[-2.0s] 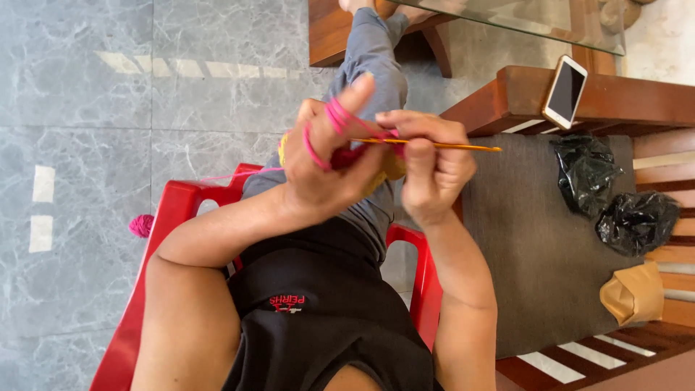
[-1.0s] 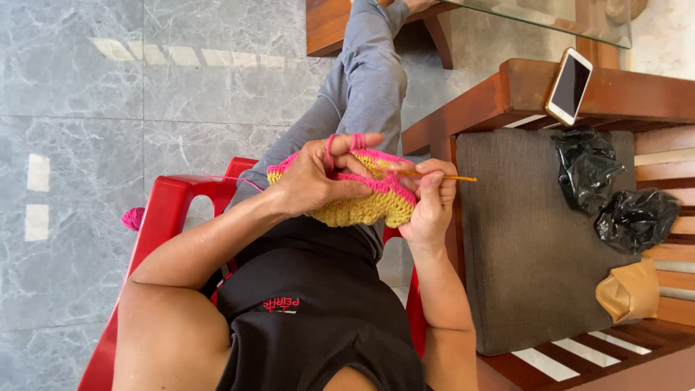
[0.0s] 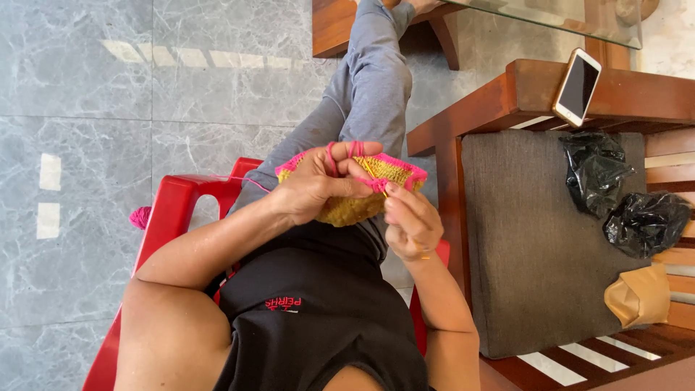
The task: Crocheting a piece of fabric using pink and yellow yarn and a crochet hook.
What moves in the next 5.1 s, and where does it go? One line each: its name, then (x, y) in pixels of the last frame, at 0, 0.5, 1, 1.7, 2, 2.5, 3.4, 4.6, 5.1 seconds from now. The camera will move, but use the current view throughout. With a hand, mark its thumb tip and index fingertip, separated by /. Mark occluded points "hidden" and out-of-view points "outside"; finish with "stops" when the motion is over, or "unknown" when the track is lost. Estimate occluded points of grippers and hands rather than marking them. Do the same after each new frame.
gold crochet hook: (395, 207) (426, 199) (420, 199) (414, 221) (395, 207) (426, 232) (409, 225) (421, 235) (435, 215)
left hand: (374, 191)/(381, 146) (377, 204)/(385, 175) (355, 154)/(365, 135) (385, 204)/(354, 114) (385, 207)/(357, 123) (376, 209)/(369, 118) (377, 210)/(382, 138) (350, 209)/(383, 172) (368, 209)/(385, 174)
right hand: (387, 210)/(386, 200) (438, 198)/(421, 194) (435, 188)/(420, 193) (418, 222)/(414, 216) (392, 206)/(398, 214) (431, 236)/(423, 223) (403, 229)/(402, 216) (427, 241)/(420, 230) (450, 214)/(439, 213)

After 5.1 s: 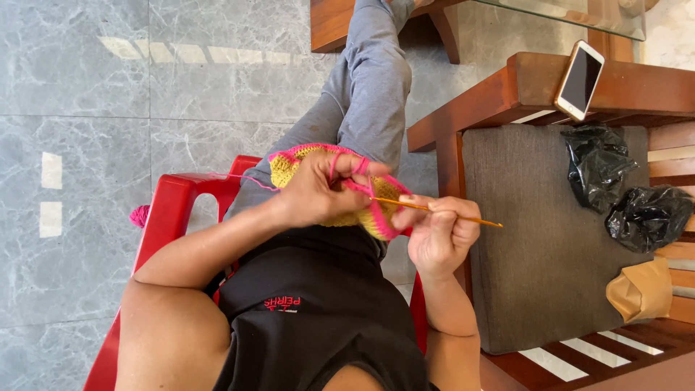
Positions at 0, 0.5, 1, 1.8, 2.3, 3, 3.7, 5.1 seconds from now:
gold crochet hook: (434, 211) (418, 197) (414, 214) (471, 72) (436, 160) (440, 171) (429, 200) (422, 240)
yellow and pink crochet piece: (345, 190) (355, 201) (359, 210) (402, 115) (380, 162) (378, 165) (359, 180) (355, 187)
left hand: (367, 205)/(384, 170) (361, 207)/(374, 193) (335, 181)/(371, 104) (253, 120)/(227, 104) (383, 144)/(408, 90) (394, 190)/(408, 96) (375, 217)/(378, 115) (369, 201)/(377, 129)
right hand: (450, 210)/(439, 209) (431, 187)/(418, 191) (428, 204)/(412, 210) (523, 39)/(495, 54) (443, 154)/(428, 159) (452, 162)/(439, 167) (441, 199)/(426, 197) (421, 255)/(415, 234)

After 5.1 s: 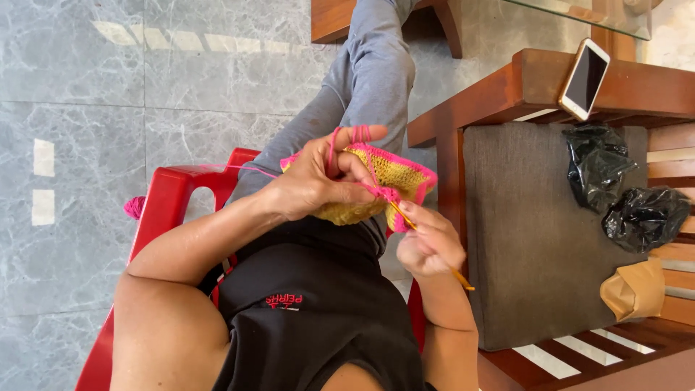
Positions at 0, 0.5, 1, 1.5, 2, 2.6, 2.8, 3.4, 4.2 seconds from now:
gold crochet hook: (427, 241) (416, 219) (404, 206) (440, 233) (428, 196) (432, 204) (439, 214) (416, 220) (431, 231)
yellow and pink crochet piece: (361, 186) (360, 184) (359, 180) (361, 186) (359, 189) (375, 205) (367, 195) (361, 189) (358, 195)
left hand: (375, 201)/(384, 127) (385, 217)/(398, 149) (396, 202)/(392, 132) (380, 206)/(395, 157) (384, 205)/(395, 166) (345, 199)/(389, 134) (381, 242)/(374, 104) (385, 217)/(368, 116) (368, 216)/(397, 145)
right hand: (426, 256)/(420, 234) (409, 228)/(405, 213) (395, 203)/(395, 195) (450, 242)/(442, 226) (446, 194)/(428, 190) (449, 199)/(433, 200) (440, 216)/(429, 211) (404, 218)/(402, 212) (434, 239)/(425, 228)

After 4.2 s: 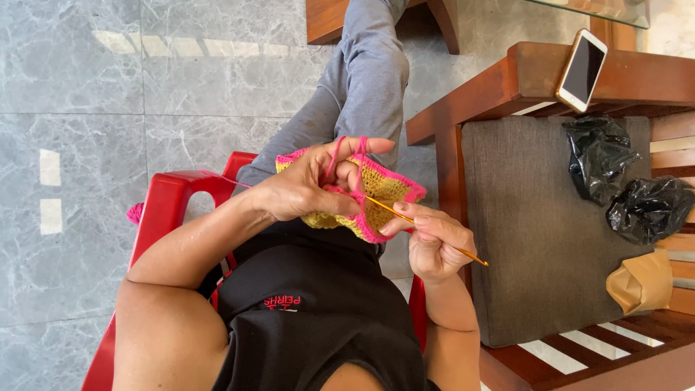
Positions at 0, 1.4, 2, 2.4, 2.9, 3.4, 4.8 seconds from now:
gold crochet hook: (426, 229) (420, 205) (427, 192) (425, 228) (400, 220) (431, 214) (435, 216)
left hand: (361, 215)/(388, 144) (369, 203)/(383, 147) (369, 211)/(386, 164) (367, 198)/(380, 161) (377, 205)/(386, 154) (379, 221)/(387, 170) (374, 208)/(387, 157)
right hand: (429, 236)/(420, 226) (423, 203)/(420, 198) (450, 185)/(431, 185) (420, 219)/(399, 212) (390, 222)/(394, 214) (436, 213)/(420, 210) (447, 217)/(429, 210)

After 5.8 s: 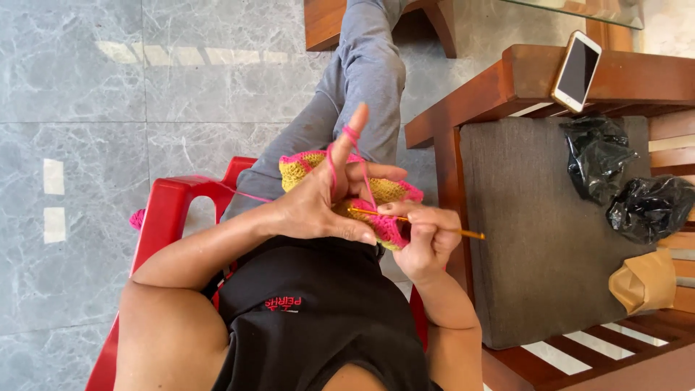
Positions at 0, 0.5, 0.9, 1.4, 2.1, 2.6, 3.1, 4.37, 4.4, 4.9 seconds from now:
gold crochet hook: (417, 222) (427, 214) (420, 223) (413, 221) (432, 237) (407, 182) (416, 152) (380, 211) (381, 211) (435, 210)
yellow and pink crochet piece: (354, 195) (360, 202) (353, 195) (352, 191) (349, 199) (341, 190) (342, 167) (343, 180) (343, 180) (345, 191)
left hand: (371, 241)/(359, 111) (348, 152)/(313, 167) (382, 222)/(359, 113) (373, 218)/(356, 117) (355, 219)/(384, 143) (378, 189)/(353, 109) (368, 180)/(354, 102) (369, 196)/(371, 138) (369, 196)/(370, 139) (364, 201)/(368, 179)
right hand: (427, 225)/(416, 219) (439, 212)/(427, 210) (428, 228)/(423, 218) (407, 226)/(401, 215) (447, 247)/(431, 234) (399, 180)/(387, 176) (423, 143)/(408, 145) (381, 215)/(375, 210) (379, 211)/(372, 208) (446, 204)/(437, 206)

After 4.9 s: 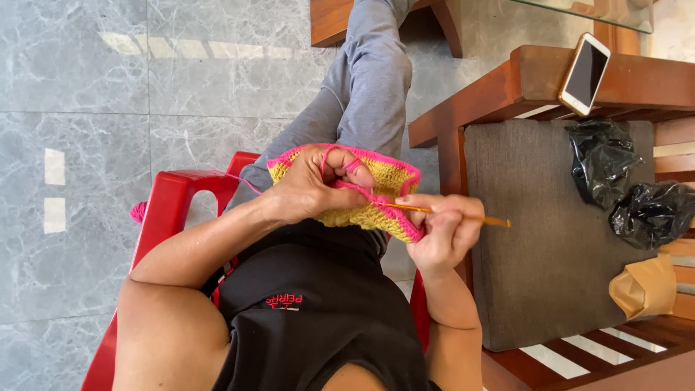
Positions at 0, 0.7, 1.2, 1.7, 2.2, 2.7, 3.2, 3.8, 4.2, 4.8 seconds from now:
gold crochet hook: (441, 212) (425, 202) (416, 219) (411, 222) (410, 201) (423, 203) (412, 225) (430, 231) (435, 211) (413, 204)
left hand: (369, 201)/(374, 179) (346, 153)/(350, 131) (384, 208)/(361, 113) (379, 217)/(386, 133) (383, 216)/(391, 157) (347, 148)/(330, 153) (383, 211)/(361, 115) (362, 216)/(385, 139) (368, 214)/(392, 160) (374, 210)/(388, 150)
right hand: (453, 205)/(442, 208) (440, 196)/(424, 199) (424, 219)/(409, 217) (409, 229)/(405, 215) (422, 204)/(406, 198) (440, 196)/(423, 197) (409, 235)/(408, 216) (440, 241)/(430, 228) (458, 214)/(439, 208) (422, 218)/(419, 211)

